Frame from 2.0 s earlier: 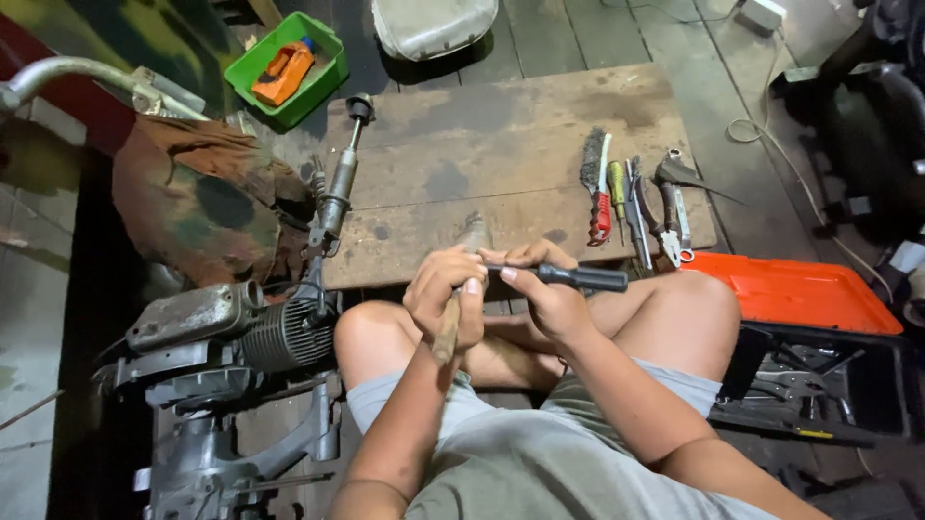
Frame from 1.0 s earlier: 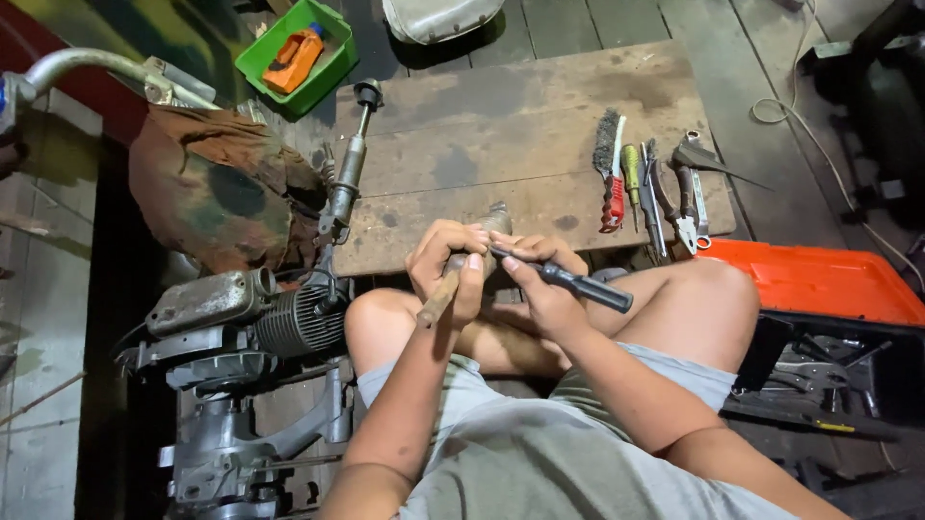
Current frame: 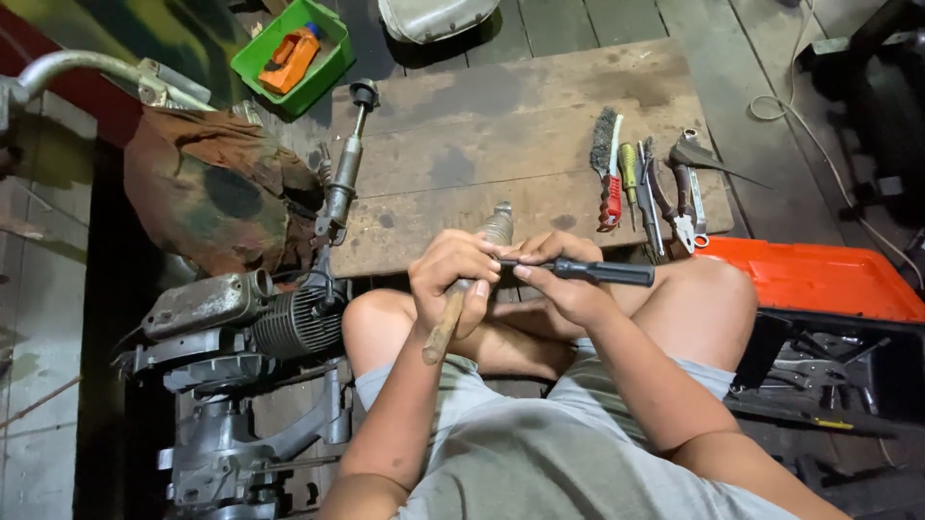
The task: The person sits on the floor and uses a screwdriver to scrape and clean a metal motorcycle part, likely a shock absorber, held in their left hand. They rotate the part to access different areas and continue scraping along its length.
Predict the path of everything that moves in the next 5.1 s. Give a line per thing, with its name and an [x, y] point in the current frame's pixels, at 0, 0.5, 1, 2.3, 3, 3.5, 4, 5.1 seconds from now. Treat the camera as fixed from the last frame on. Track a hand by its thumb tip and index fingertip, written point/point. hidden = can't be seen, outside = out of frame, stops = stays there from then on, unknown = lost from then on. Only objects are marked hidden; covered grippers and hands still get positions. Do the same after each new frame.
dirty shock absorber with coil spring: [474, 269] [477, 269] [475, 255] [471, 251] [470, 252] [469, 251] [472, 250] [476, 259]
black-handled screwdriver: [584, 270] [580, 273] [560, 323] [523, 351] [517, 339] [522, 342] [533, 345] [561, 294]
left hand: [489, 286]/[494, 283] [493, 294]/[483, 281] [441, 250]/[460, 260] [421, 245]/[441, 258] [431, 242]/[445, 254] [430, 238]/[445, 251] [439, 238]/[452, 253] [448, 250]/[460, 264]
right hand: [517, 272]/[530, 265] [512, 278]/[523, 270] [496, 294]/[504, 288] [484, 311]/[479, 306] [476, 296]/[474, 294] [484, 299]/[479, 294] [486, 299]/[486, 296] [505, 270]/[514, 270]

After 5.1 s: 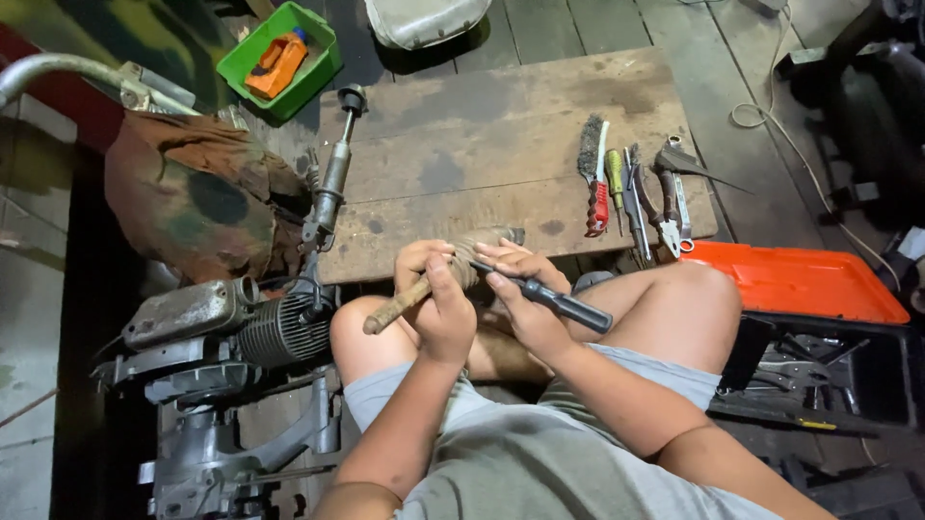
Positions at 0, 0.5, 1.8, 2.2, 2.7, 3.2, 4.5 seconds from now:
dirty shock absorber with coil spring: [462, 263] [460, 265] [466, 269] [475, 276] [479, 273] [473, 273] [468, 269]
black-handled screwdriver: [548, 296] [538, 297] [555, 302] [556, 317] [555, 320] [554, 305] [556, 303]
left hand: [434, 255]/[447, 269] [427, 257]/[442, 270] [433, 263]/[451, 276] [442, 281]/[456, 293] [443, 286]/[461, 296] [435, 280]/[456, 292] [435, 272]/[456, 285]
right hand: [492, 274]/[501, 273] [475, 276]/[484, 273] [505, 292]/[501, 280] [505, 308]/[501, 294] [505, 309]/[500, 295] [495, 303]/[498, 283] [498, 284]/[507, 280]

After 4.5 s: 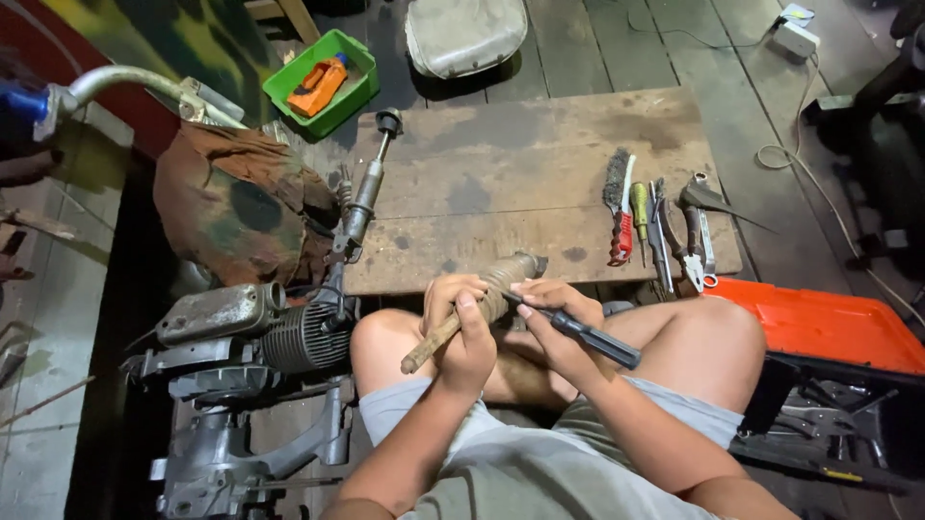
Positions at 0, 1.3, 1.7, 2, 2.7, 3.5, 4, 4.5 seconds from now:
dirty shock absorber with coil spring: [491, 289] [485, 291] [480, 288] [482, 290] [478, 287] [485, 253] [514, 225] [513, 231]
black-handled screwdriver: [575, 328] [570, 332] [558, 331] [560, 333] [563, 336] [575, 291] [595, 278] [603, 293]
left hand: [460, 291]/[480, 304] [450, 291]/[470, 305] [442, 288]/[462, 302] [444, 289]/[463, 305] [439, 284]/[459, 298] [457, 228]/[472, 239] [509, 175]/[518, 193] [510, 180]/[520, 194]
right hand: [518, 305]/[527, 302] [509, 311]/[520, 306] [500, 308]/[508, 303] [502, 309]/[509, 303] [502, 312]/[513, 308] [526, 270]/[534, 267] [542, 240]/[556, 246] [552, 253]/[564, 260]

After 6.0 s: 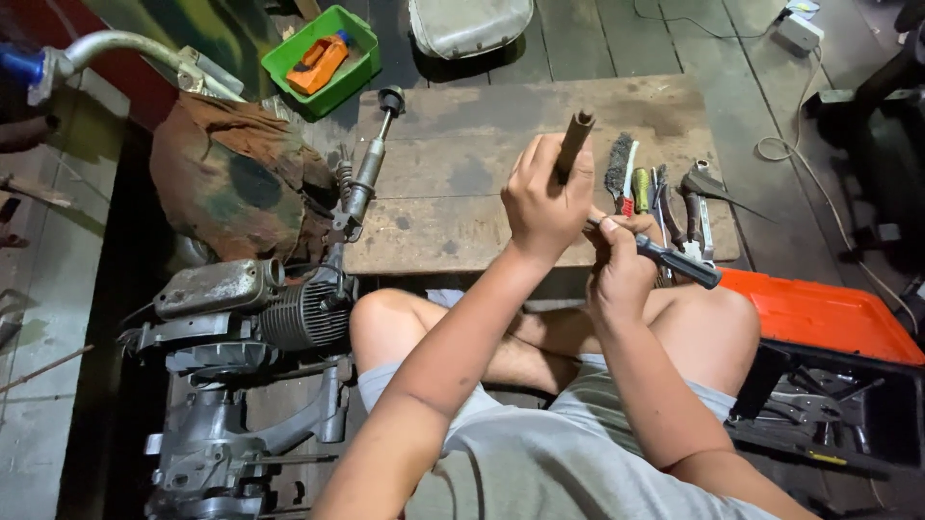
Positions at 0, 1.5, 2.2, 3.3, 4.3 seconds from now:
dirty shock absorber with coil spring: [564, 195] [574, 197] [563, 228] [555, 262] [550, 268]
black-handled screwdriver: [656, 251] [671, 258] [664, 267] [660, 279] [655, 293]
left hand: [588, 141]/[578, 157] [602, 146]/[593, 162] [588, 181]/[584, 201] [575, 214]/[574, 226] [568, 224]/[567, 234]
right hand: [611, 221]/[622, 230] [625, 221]/[636, 231] [620, 232]/[629, 241] [610, 253]/[621, 260] [602, 260]/[611, 266]

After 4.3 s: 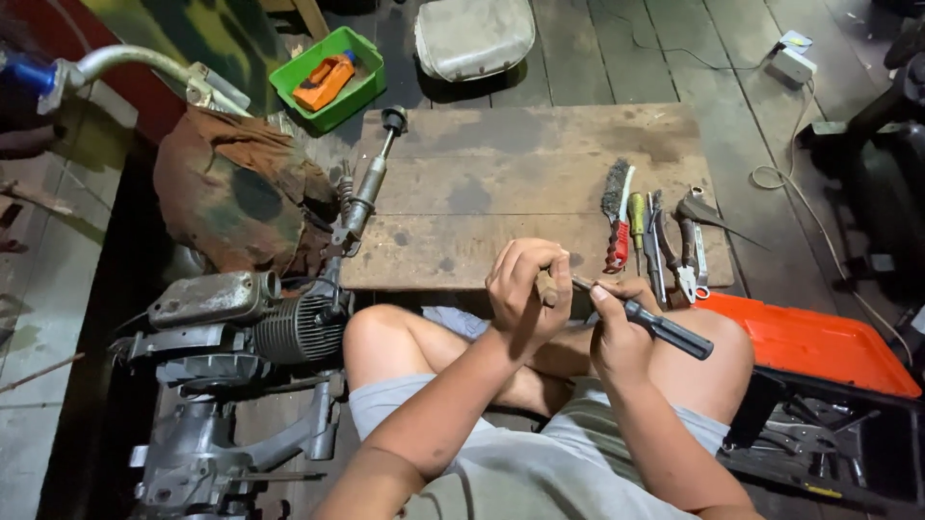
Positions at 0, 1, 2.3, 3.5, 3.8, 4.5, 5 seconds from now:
dirty shock absorber with coil spring: [545, 296] [544, 295] [561, 244] [425, 255] [404, 275] [487, 270] [493, 271]
black-handled screwdriver: [647, 321] [646, 321] [642, 293] [525, 281] [487, 286] [558, 285] [562, 285]
left hand: [562, 254]/[561, 263] [557, 252]/[558, 260] [590, 212]/[573, 212] [366, 218]/[378, 223] [321, 252]/[335, 252] [423, 250]/[413, 264] [432, 251]/[418, 272]
right hand: [596, 288]/[605, 294] [593, 290]/[603, 295] [604, 258]/[610, 266] [483, 283]/[502, 246] [469, 297]/[473, 259] [554, 272]/[556, 261] [568, 270]/[560, 258]

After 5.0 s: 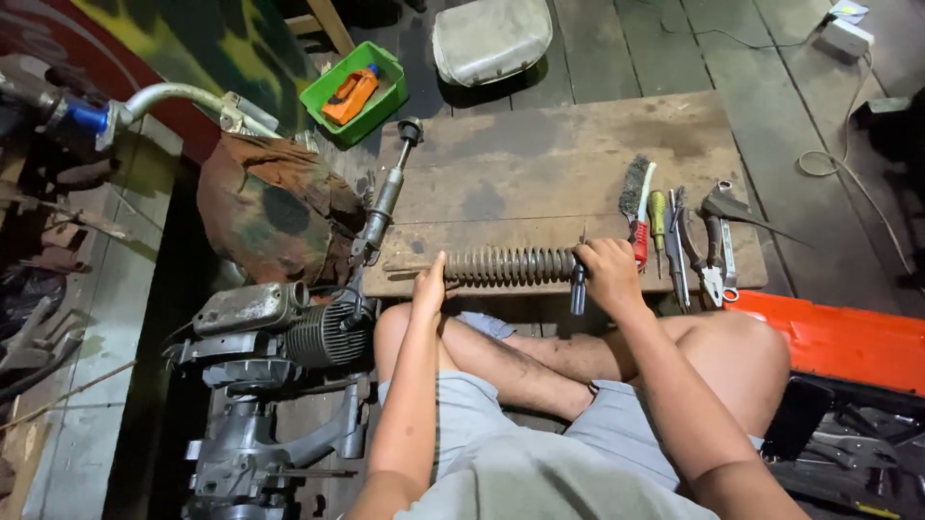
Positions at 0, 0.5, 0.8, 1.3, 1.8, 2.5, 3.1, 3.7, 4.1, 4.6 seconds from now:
dirty shock absorber with coil spring: [509, 266] [506, 265] [517, 260] [507, 254] [500, 252] stops
black-handled screwdriver: [578, 279] [575, 277] [593, 244] [541, 200] [515, 185] [481, 205] [496, 194] [495, 197] [504, 209] [496, 217]
left hand: [447, 248]/[437, 269] [450, 241]/[433, 258] [519, 229]/[508, 239] [487, 205]/[484, 217] [457, 216]/[452, 235] stops
right hand: [584, 263]/[575, 251] [583, 275]/[575, 251] [581, 251]/[576, 234] [503, 204]/[512, 204] [496, 217]/[501, 209] [485, 225]/[494, 221] [484, 222]/[498, 224] [494, 231]/[494, 217] [499, 234]/[498, 227] [493, 233]/[495, 231]

